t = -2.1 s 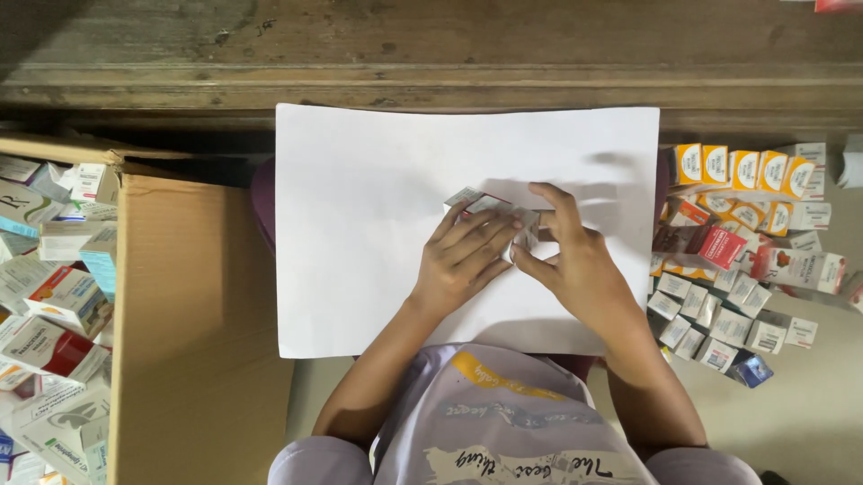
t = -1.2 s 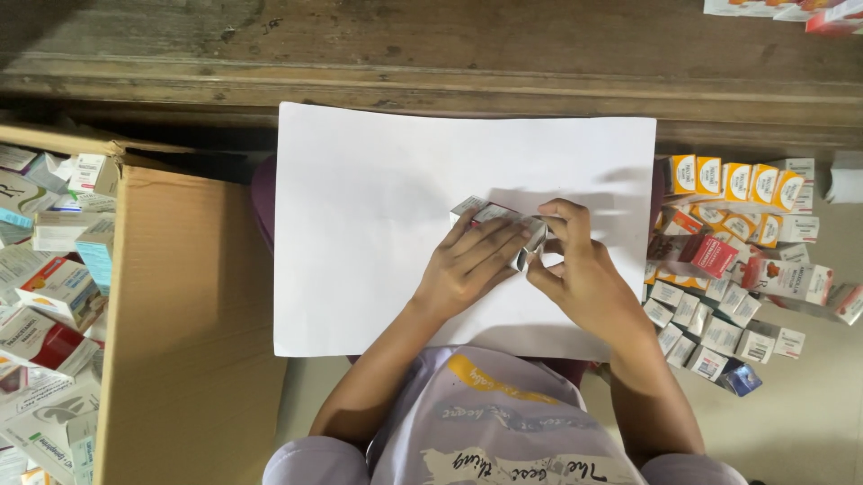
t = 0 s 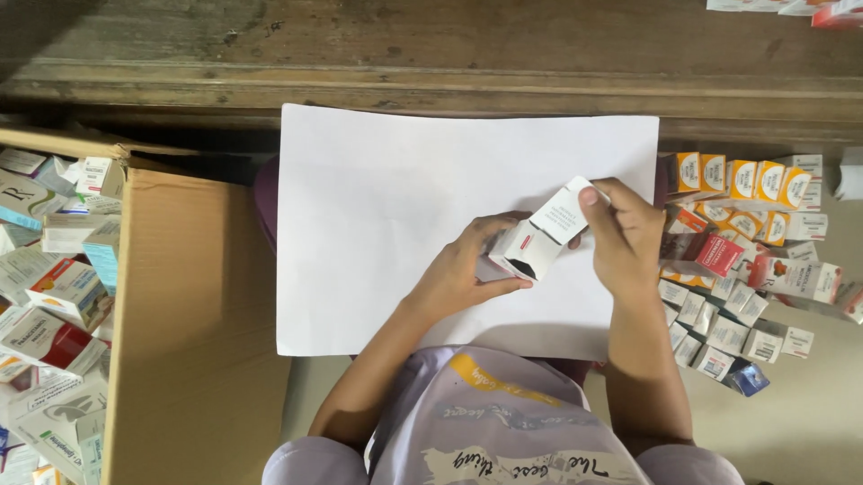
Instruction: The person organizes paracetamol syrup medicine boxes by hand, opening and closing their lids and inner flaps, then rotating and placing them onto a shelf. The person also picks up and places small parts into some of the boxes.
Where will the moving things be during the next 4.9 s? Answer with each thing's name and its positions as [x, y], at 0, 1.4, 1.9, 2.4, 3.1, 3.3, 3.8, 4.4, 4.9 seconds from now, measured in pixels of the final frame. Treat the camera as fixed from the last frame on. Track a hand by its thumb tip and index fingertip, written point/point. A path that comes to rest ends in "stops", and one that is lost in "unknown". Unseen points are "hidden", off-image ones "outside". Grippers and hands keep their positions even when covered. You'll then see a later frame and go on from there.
left hand: [526, 287]/[509, 225] [524, 272]/[499, 219] [527, 276]/[497, 216] [527, 275]/[493, 244] [519, 281]/[529, 258] [519, 290]/[509, 251] [519, 275]/[474, 241] [524, 281]/[475, 231] [531, 283]/[493, 254]
right hand: [584, 192]/[572, 198] [519, 257]/[552, 186] [587, 247]/[560, 196] [583, 249]/[575, 192] [573, 261]/[562, 199] [575, 264]/[562, 202] [585, 271]/[575, 200] [574, 266]/[577, 210] [558, 259]/[582, 230]

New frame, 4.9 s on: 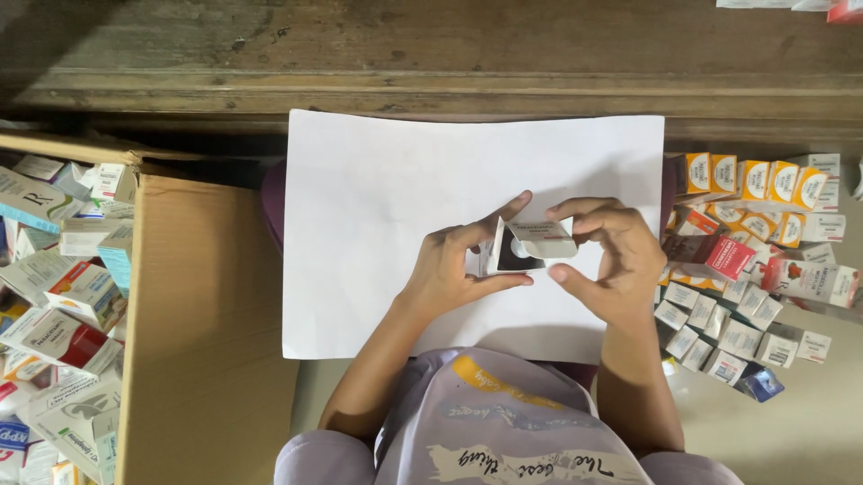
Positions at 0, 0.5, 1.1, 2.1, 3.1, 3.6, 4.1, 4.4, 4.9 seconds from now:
white and red paracetamol syrup box: [522, 248] [536, 249] [527, 241] [510, 247] [517, 248] [515, 246] stops
left hand: [530, 280]/[492, 251] [532, 293]/[515, 253] [533, 289]/[531, 254] [531, 285]/[495, 230] [541, 283]/[502, 226] [541, 279]/[507, 230] [531, 273]/[489, 230] [526, 278]/[489, 251] [526, 283]/[500, 253]
right hand: [557, 256]/[581, 225] [575, 197]/[574, 186] [548, 240]/[559, 194] [529, 260]/[528, 235] [538, 261]/[540, 250] [527, 266]/[536, 254] [521, 263]/[530, 248] [518, 263]/[523, 249] [518, 274]/[538, 253]

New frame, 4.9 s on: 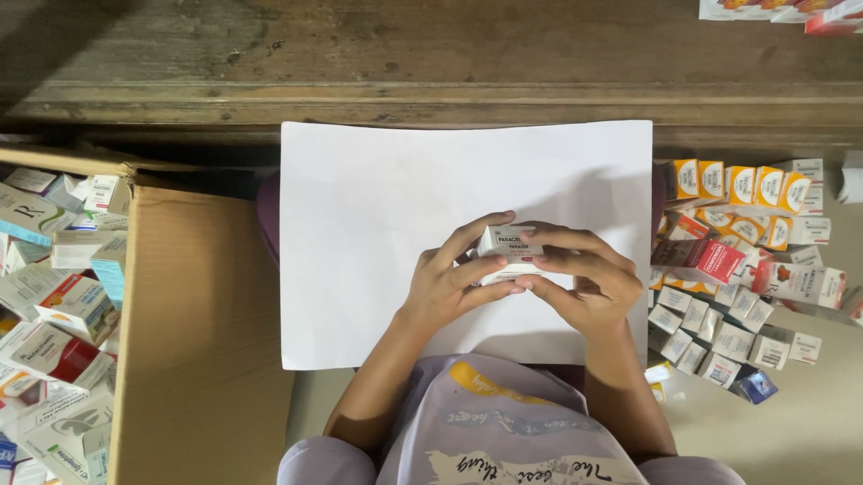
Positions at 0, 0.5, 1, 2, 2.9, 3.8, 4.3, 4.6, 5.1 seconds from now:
white and red paracetamol syrup box: [507, 251] [508, 250] [508, 248] [663, 154] outside hidden hidden hidden outside
left hand: [525, 290]/[499, 260] [522, 287]/[498, 262] [520, 288]/[517, 263] [598, 186]/[610, 138] outside outside outside outside [853, 60]/outside
right hand: [517, 280]/[537, 259] [518, 274]/[533, 260] [515, 269]/[528, 260] [622, 198]/[638, 155] outside outside outside outside [791, 128]/[861, 68]

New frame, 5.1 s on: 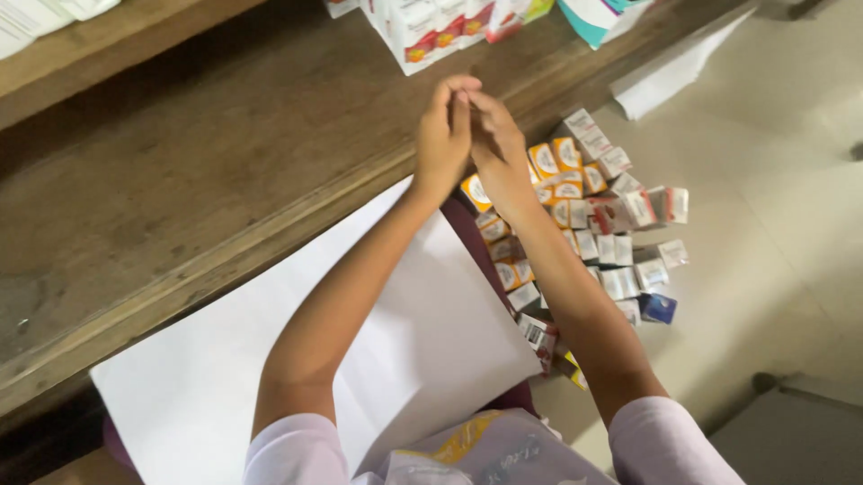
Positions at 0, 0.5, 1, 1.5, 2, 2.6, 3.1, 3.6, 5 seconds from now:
white and red paracetamol syrup box: [666, 253] [666, 253] [666, 253] [679, 236] [710, 234] [413, 314] [366, 304] [365, 296] [363, 310]
left hand: [458, 93]/[467, 82] [585, 224]/[596, 219] [634, 280]/[621, 284] [638, 294]/[640, 268] [633, 254]/[641, 223] [427, 347]/[389, 317] [387, 333]/[354, 294] [373, 325]/[350, 284] [364, 329]/[351, 294]
right hand: [469, 146]/[464, 96] [571, 248]/[581, 226] [699, 257]/[706, 253] [664, 235]/[686, 230] [722, 230]/[746, 223] [413, 320]/[416, 280] [375, 310]/[371, 276] [390, 284]/[382, 264] [400, 301]/[387, 287]

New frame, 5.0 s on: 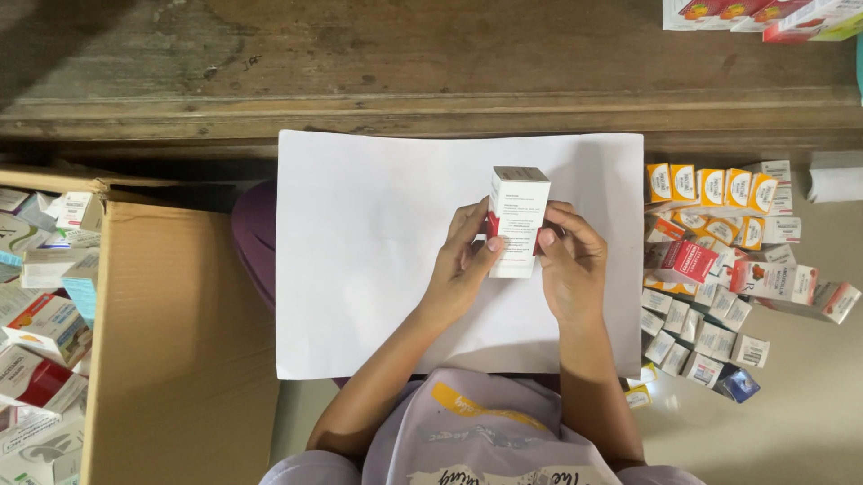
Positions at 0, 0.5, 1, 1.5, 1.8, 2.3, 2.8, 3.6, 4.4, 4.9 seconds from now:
white and red paracetamol syrup box: [516, 221] [515, 217] [503, 225] [508, 244] [506, 242] [502, 238] [493, 232] [523, 255] [530, 249] [523, 245]
left hand: [499, 238]/[496, 197] [500, 249]/[489, 193] [498, 247]/[486, 192] [508, 272]/[498, 224] [508, 270]/[499, 227] [510, 275]/[507, 239] [505, 268]/[508, 237] [529, 295]/[499, 248] [520, 293]/[510, 230] [514, 289]/[505, 222]
right hand: [545, 235]/[544, 214] [520, 246]/[537, 215] [505, 256]/[531, 216] [520, 253]/[529, 207] [507, 254]/[517, 207] [506, 265]/[512, 207] [507, 258]/[532, 203] [566, 209]/[561, 205] [560, 190]/[559, 174] [561, 208]/[570, 179]

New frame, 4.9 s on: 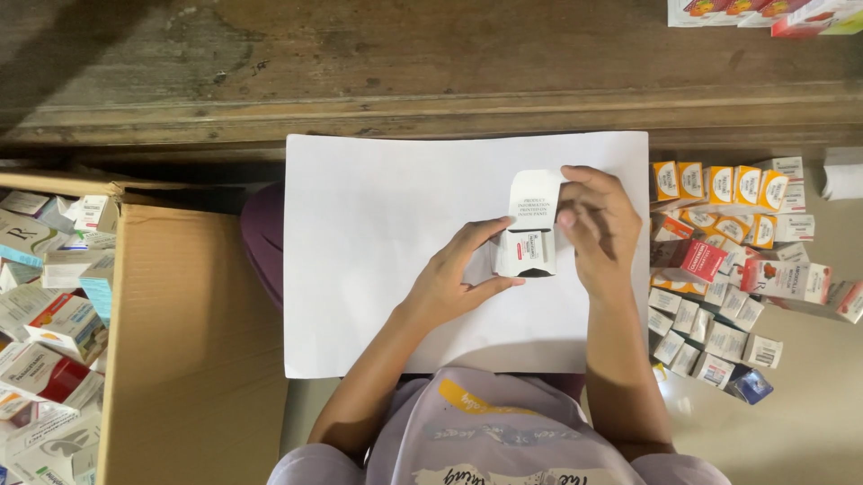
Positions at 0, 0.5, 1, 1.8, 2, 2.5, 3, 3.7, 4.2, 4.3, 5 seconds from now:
white and red paracetamol syrup box: [527, 242] [511, 243] [514, 244] [513, 240] [516, 246] [518, 256] [516, 243] [507, 244] stops
left hand: [518, 286]/[509, 219] [510, 290]/[536, 254] [508, 271]/[491, 229] [499, 272]/[471, 232] [495, 275]/[472, 245] [491, 282]/[469, 259] [500, 276]/[479, 229] [499, 274]/[488, 241] [501, 277]/[487, 241] [501, 279]/[493, 240] [498, 279]/[497, 248]
right hand: [565, 205]/[574, 176] [523, 283]/[572, 180] [519, 262]/[533, 233] [561, 250]/[540, 205] [566, 261]/[546, 214] [565, 275]/[548, 223] [552, 256]/[538, 211] [529, 249]/[529, 234] [519, 246]/[530, 236] [518, 249]/[528, 236] [511, 263]/[523, 241]

